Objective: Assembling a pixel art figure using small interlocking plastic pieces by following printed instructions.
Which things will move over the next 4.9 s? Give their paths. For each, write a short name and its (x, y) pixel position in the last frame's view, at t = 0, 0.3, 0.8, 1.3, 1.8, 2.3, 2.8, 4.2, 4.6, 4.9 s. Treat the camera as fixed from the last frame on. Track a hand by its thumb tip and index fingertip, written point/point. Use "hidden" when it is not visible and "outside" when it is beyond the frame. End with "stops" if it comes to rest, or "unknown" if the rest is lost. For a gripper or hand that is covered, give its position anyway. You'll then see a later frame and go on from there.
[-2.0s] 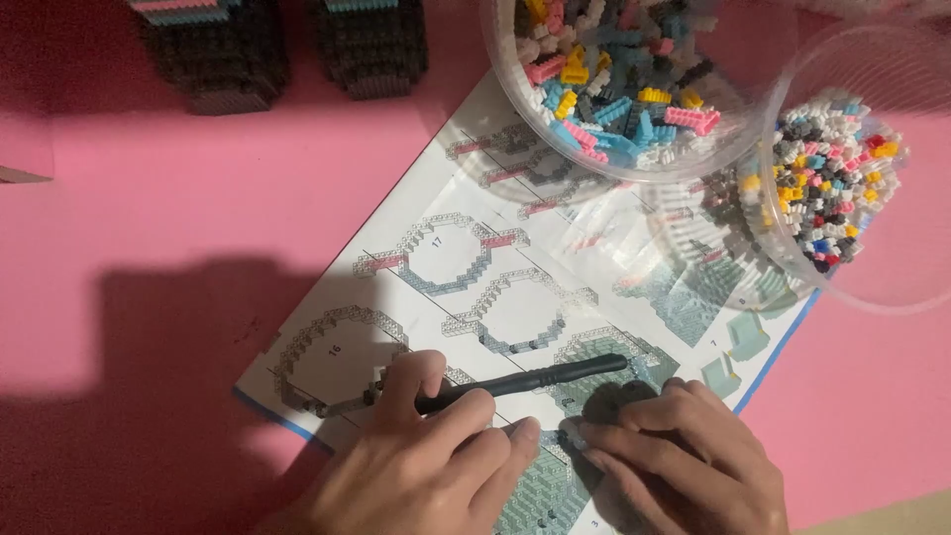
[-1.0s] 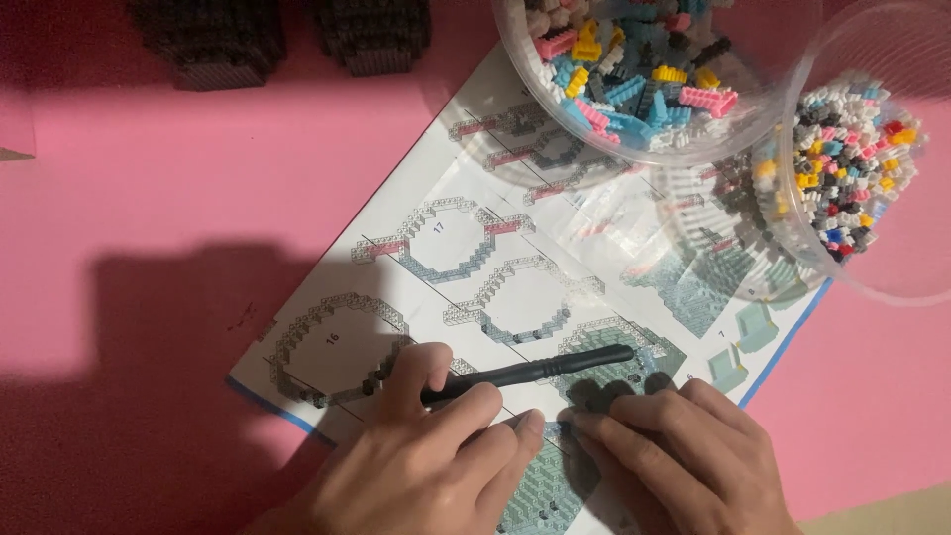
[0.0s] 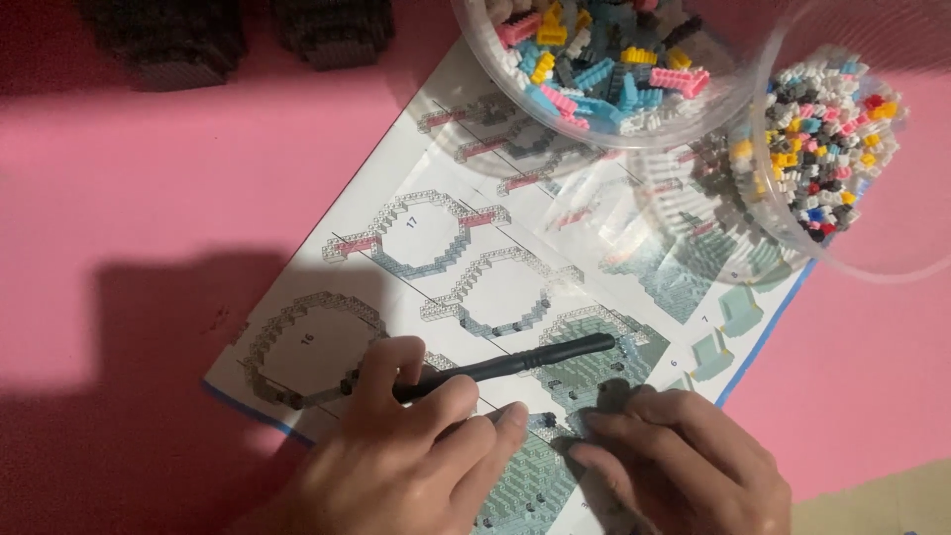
blue-grey and black brick strip: (538, 421) (538, 419) (537, 418) (534, 418) (534, 418) (533, 417) (534, 417) (561, 428) (559, 421) (556, 420)
left hand: (506, 419)/(526, 405) (507, 426)/(531, 403) (507, 432)/(525, 405) (507, 429)/(519, 405) (504, 428)/(525, 401) (508, 424)/(525, 401) (512, 415)/(527, 401) (541, 436)/(555, 407) (540, 424)/(550, 399) (551, 417)/(544, 400)
right hand: (570, 438)/(588, 429) (601, 461)/(572, 414) (578, 439)/(575, 413) (571, 434)/(573, 408) (571, 432)/(576, 409) (563, 430)/(576, 406) (598, 421)/(579, 419) (592, 460)/(585, 423) (599, 445)/(577, 417) (592, 442)/(574, 418)

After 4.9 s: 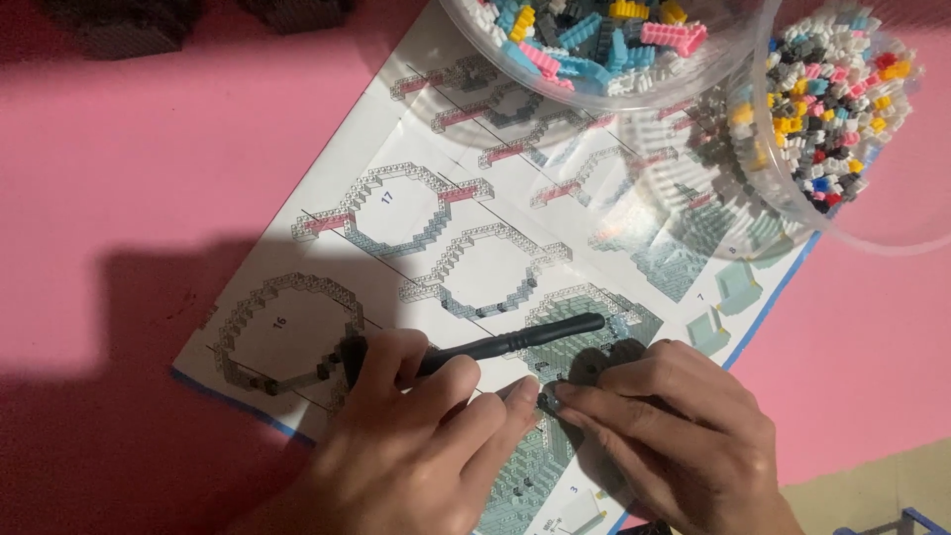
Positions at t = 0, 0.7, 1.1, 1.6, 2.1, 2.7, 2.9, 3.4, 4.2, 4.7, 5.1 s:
blue-grey and black brick strip: (544, 400) (539, 397) (536, 401) (535, 400) (537, 402) (541, 403) (537, 405) (520, 410) (531, 436) (517, 413) (516, 410)
small light blue brick: (620, 327) (620, 327) (620, 327) (620, 327) (620, 327) (620, 327) (620, 327) (620, 327) (577, 421) (556, 418) (543, 407)
left hand: (538, 397)/(530, 379) (539, 398)/(529, 378) (538, 397)/(521, 384) (525, 395)/(530, 374) (520, 412)/(536, 377) (521, 418)/(531, 384) (543, 457)/(531, 397) (503, 464)/(558, 416) (512, 428)/(471, 450) (514, 410)/(492, 403) (509, 406)/(479, 408)
right hand: (581, 422)/(563, 398) (554, 423)/(565, 388) (577, 428)/(561, 399) (546, 430)/(570, 383) (572, 420)/(553, 390) (561, 421)/(562, 400) (567, 431)/(558, 398) (627, 402)/(633, 362) (592, 443)/(591, 413) (570, 433)/(562, 408) (552, 424)/(546, 400)

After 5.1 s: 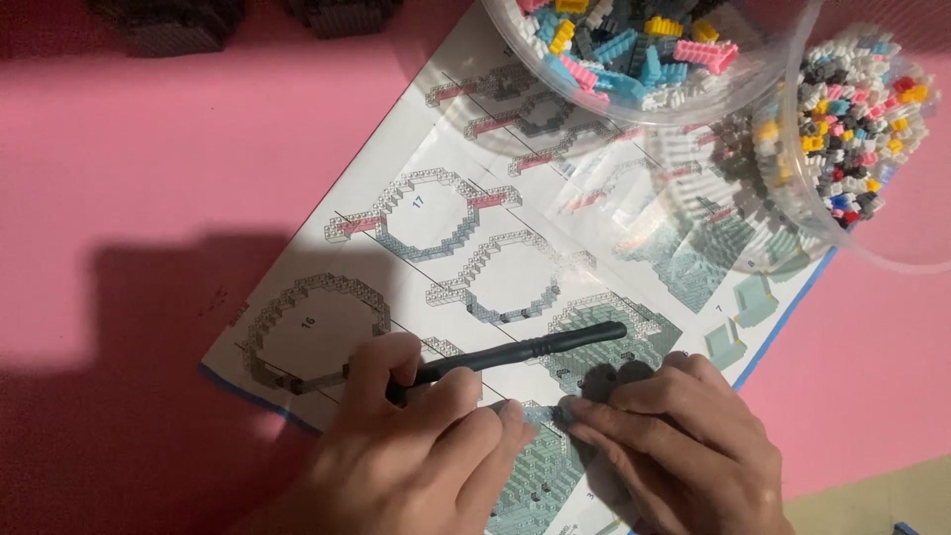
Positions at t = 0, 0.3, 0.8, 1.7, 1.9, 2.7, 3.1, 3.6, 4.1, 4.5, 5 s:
blue-grey and black brick strip: (541, 415) (540, 405) (538, 404) (537, 408) (537, 407) (536, 407) (542, 417) (589, 478) (600, 490) stops
left hand: (536, 411)/(505, 412) (533, 399)/(507, 414) (538, 401)/(503, 412) (530, 404)/(498, 415) (517, 407)/(488, 433) (527, 406)/(497, 415) (526, 413)/(488, 441) (572, 462)/(549, 440) (606, 496)/(570, 464) (597, 494)/(551, 467) (589, 502)/(552, 469)
right hand: (577, 430)/(570, 406) (594, 422)/(581, 394) (579, 419)/(565, 394) (564, 426)/(564, 394) (552, 433)/(556, 385) (563, 468)/(555, 408) (586, 457)/(580, 397) (634, 499)/(620, 449) (621, 508)/(626, 460) (620, 500)/(637, 456) (613, 510)/(626, 469)

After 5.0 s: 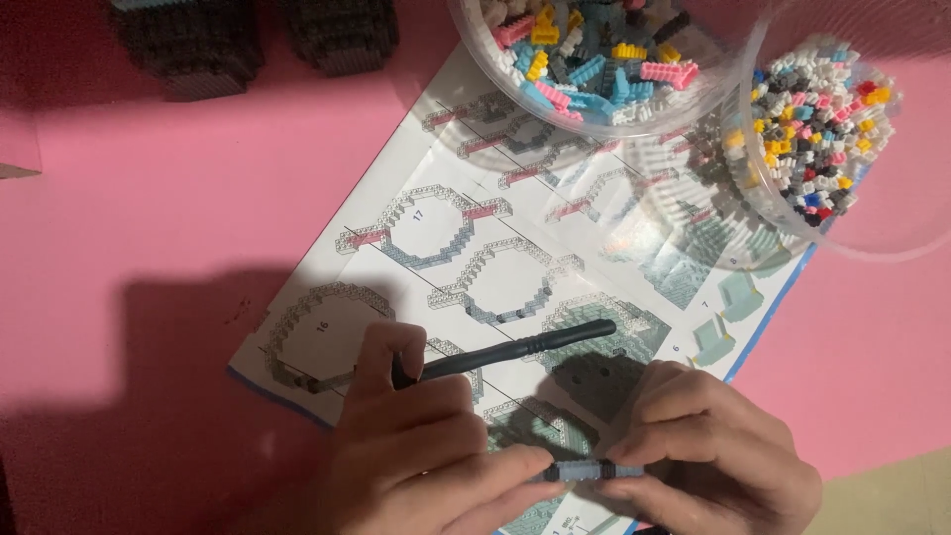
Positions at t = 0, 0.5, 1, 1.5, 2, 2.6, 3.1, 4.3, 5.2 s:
blue-grey and black brick strip: (585, 470) (582, 480) (579, 455) (562, 429) (556, 429) (549, 424) (549, 438) (549, 445) (549, 407)
left hand: (579, 480)/(543, 449) (566, 475)/(536, 474) (564, 458)/(528, 423) (525, 420)/(506, 402) (533, 425)/(510, 400) (526, 411)/(493, 395) (535, 430)/(505, 417) (485, 412)/(467, 468) (522, 381)/(504, 396)
right hand: (604, 490)/(615, 453) (599, 496)/(611, 461) (597, 477)/(605, 431) (594, 441)/(597, 409) (592, 428)/(587, 405) (591, 428)/(588, 406) (569, 442)/(563, 415) (609, 25)/outside (693, 371)/(694, 332)

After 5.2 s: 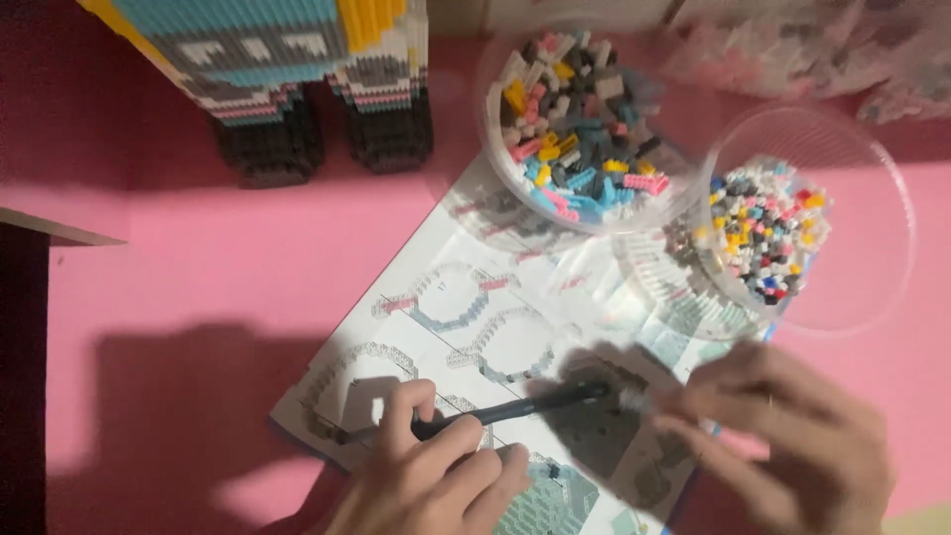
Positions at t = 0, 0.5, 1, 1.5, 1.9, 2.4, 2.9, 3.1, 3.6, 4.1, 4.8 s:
blue-grey and black brick strip: (544, 467) (550, 467) (533, 467) (530, 464) (526, 459) (523, 447) (525, 446) (525, 444) (520, 437) (512, 451) (528, 468)
small light blue brick: (635, 401) (607, 461) (588, 458) (592, 457) (585, 453) (574, 447) (549, 442) (549, 442) (547, 442) hidden hidden
left hand: (520, 442)/(504, 456) (503, 483)/(546, 463) (517, 485)/(529, 465) (488, 466)/(516, 455) (517, 460)/(519, 457) (515, 445)/(515, 446) (508, 452)/(515, 436) (512, 451)/(515, 441) (505, 452)/(521, 432) (521, 455)/(550, 439) (500, 468)/(516, 458)
right hand: (666, 436)/(665, 402) (603, 483)/(616, 474) (598, 480)/(592, 447) (601, 479)/(603, 447) (595, 469)/(599, 455) (591, 456)/(586, 449) (576, 457)/(559, 431) (577, 454)/(561, 434) (565, 457)/(568, 435) (562, 456)/(567, 436) (560, 482)/(556, 446)

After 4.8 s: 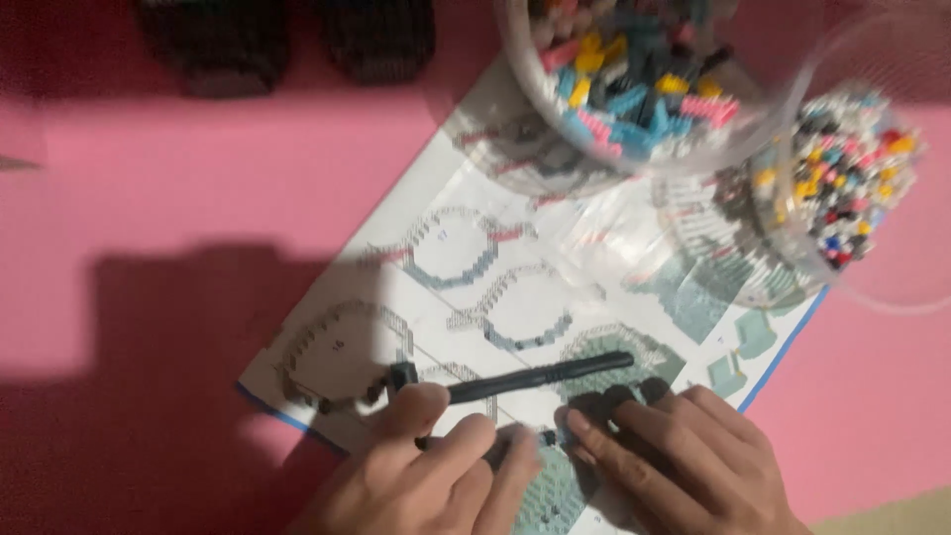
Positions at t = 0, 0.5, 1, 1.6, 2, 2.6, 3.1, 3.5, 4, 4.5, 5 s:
blue-grey and black brick strip: (541, 438) (572, 463) (580, 424) (563, 421) (559, 440) (554, 437) (564, 408) (575, 420) (572, 432) (569, 453) (570, 452)
small light blue brick: hidden hidden hidden hidden hidden hidden (715, 409) (639, 417) (629, 421) (596, 419) (590, 425)
left hand: (510, 439)/(527, 427) (471, 425)/(457, 481) (481, 406)/(535, 405) (595, 469)/(591, 422) outside/(566, 437) (523, 446)/(629, 468) (565, 488)/(586, 452) (540, 477)/(579, 453) (540, 494)/(580, 469) (571, 507)/(576, 481) (572, 510)/(579, 481)
right hand: (575, 452)/(574, 416) (737, 411)/(772, 404) (692, 66)/(707, 71) (696, 58)/(696, 68) (683, 60)/(693, 59) (735, 30)/(714, 43) (730, 419)/(715, 411) (640, 417)/(644, 425) (631, 441)/(627, 397) (598, 445)/(604, 409) (597, 437)/(602, 421)

